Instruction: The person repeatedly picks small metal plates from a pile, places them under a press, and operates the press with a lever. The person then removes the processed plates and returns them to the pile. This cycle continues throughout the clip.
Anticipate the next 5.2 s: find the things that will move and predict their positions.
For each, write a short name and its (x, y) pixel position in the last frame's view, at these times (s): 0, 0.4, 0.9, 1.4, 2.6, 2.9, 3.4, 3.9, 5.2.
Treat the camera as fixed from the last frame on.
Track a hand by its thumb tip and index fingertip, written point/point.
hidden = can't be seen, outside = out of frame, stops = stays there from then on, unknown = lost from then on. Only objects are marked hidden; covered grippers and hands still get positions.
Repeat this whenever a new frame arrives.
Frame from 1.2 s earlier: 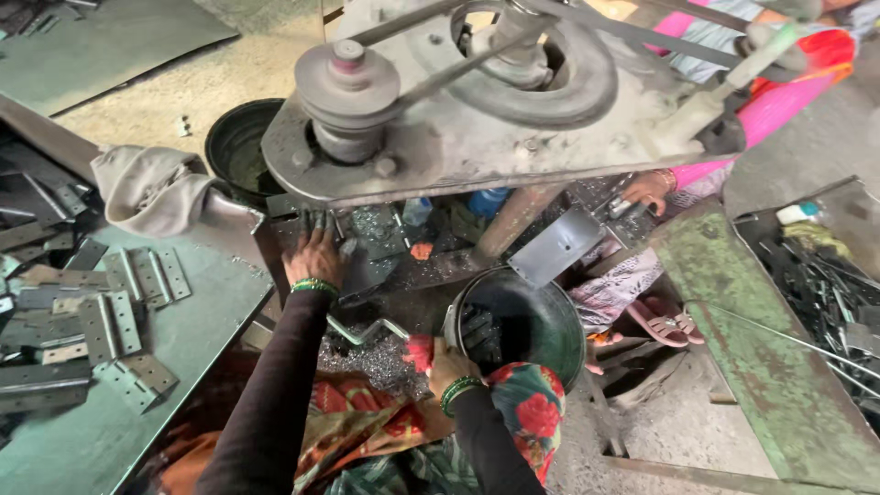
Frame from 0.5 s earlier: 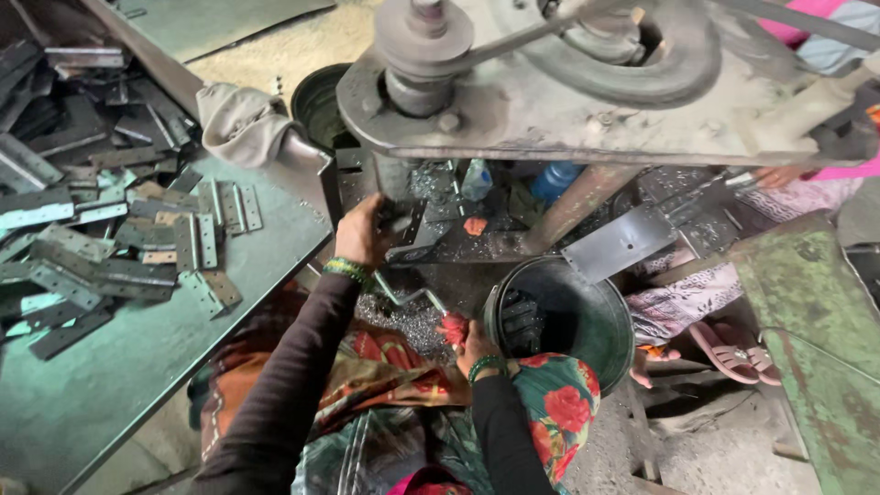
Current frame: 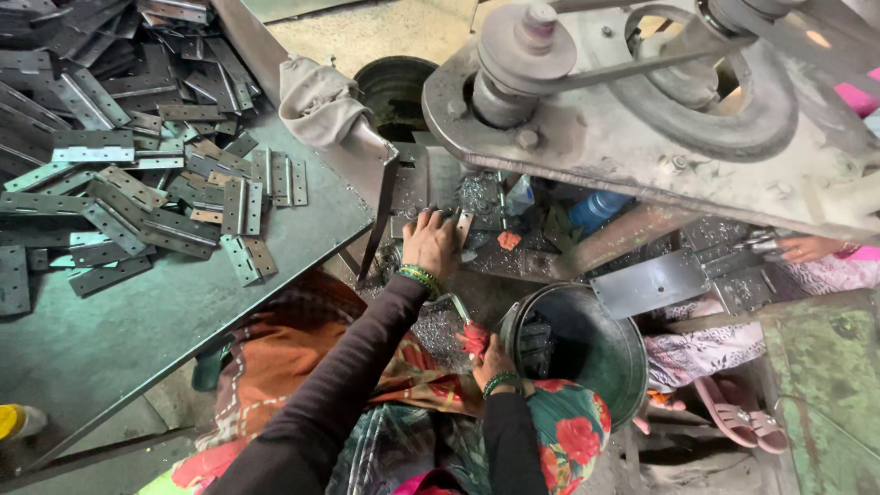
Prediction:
metal crank lever with red grip: (469, 327) (484, 319) (488, 313) (486, 316) (483, 316) (472, 331) (470, 333) (474, 328) (463, 330)
perforated metal hinge plate: (443, 224) (440, 215) (438, 215) (440, 213) (442, 197) (442, 192) (442, 182) (438, 184) hidden
perforated metal hinge plate: (242, 206) (242, 206) (242, 206) (242, 206) (242, 206) (242, 206) (242, 206) (242, 206) (261, 221)
left hand: (449, 251)/(449, 224) (444, 242)/(443, 209) (448, 242)/(440, 220) (443, 240)/(440, 220) (438, 227)/(443, 198) (433, 226)/(438, 195) (439, 212)/(442, 190) (457, 218)/(443, 187) (258, 227)/(250, 233)
right hand: (470, 351)/(490, 330) (491, 352)/(510, 327) (499, 346)/(516, 323) (496, 347)/(514, 322) (490, 349)/(511, 327) (478, 358)/(496, 331) (475, 360)/(497, 334) (479, 354)/(499, 330) (471, 362)/(491, 338)

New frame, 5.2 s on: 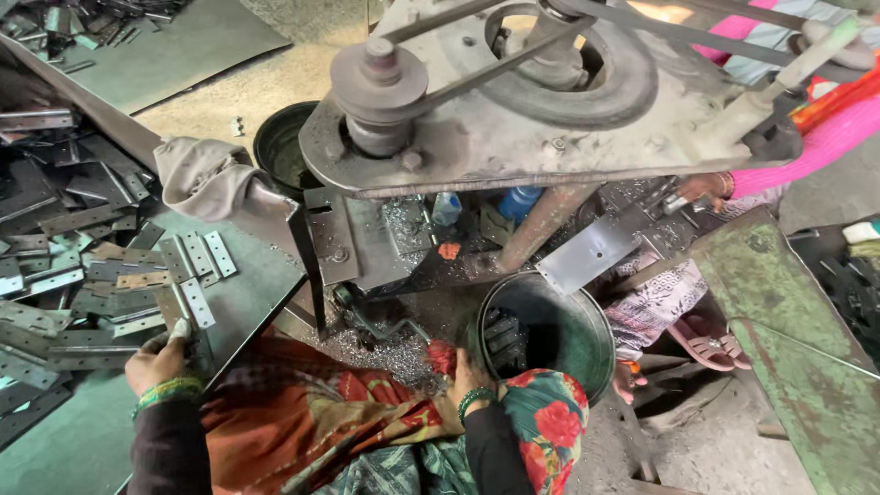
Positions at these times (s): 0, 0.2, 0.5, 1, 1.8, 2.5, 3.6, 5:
perforated metal hinge plate: (186, 305) (233, 283) (334, 273) (348, 274) (380, 266) (372, 252) (368, 225) hidden
left hand: (187, 311)/(180, 321) (233, 312)/(224, 305) (333, 296)/(331, 288) (350, 296)/(353, 285) (389, 309)/(377, 296) (377, 268)/(373, 243) (373, 243)/(369, 220) (384, 256)/(376, 234)

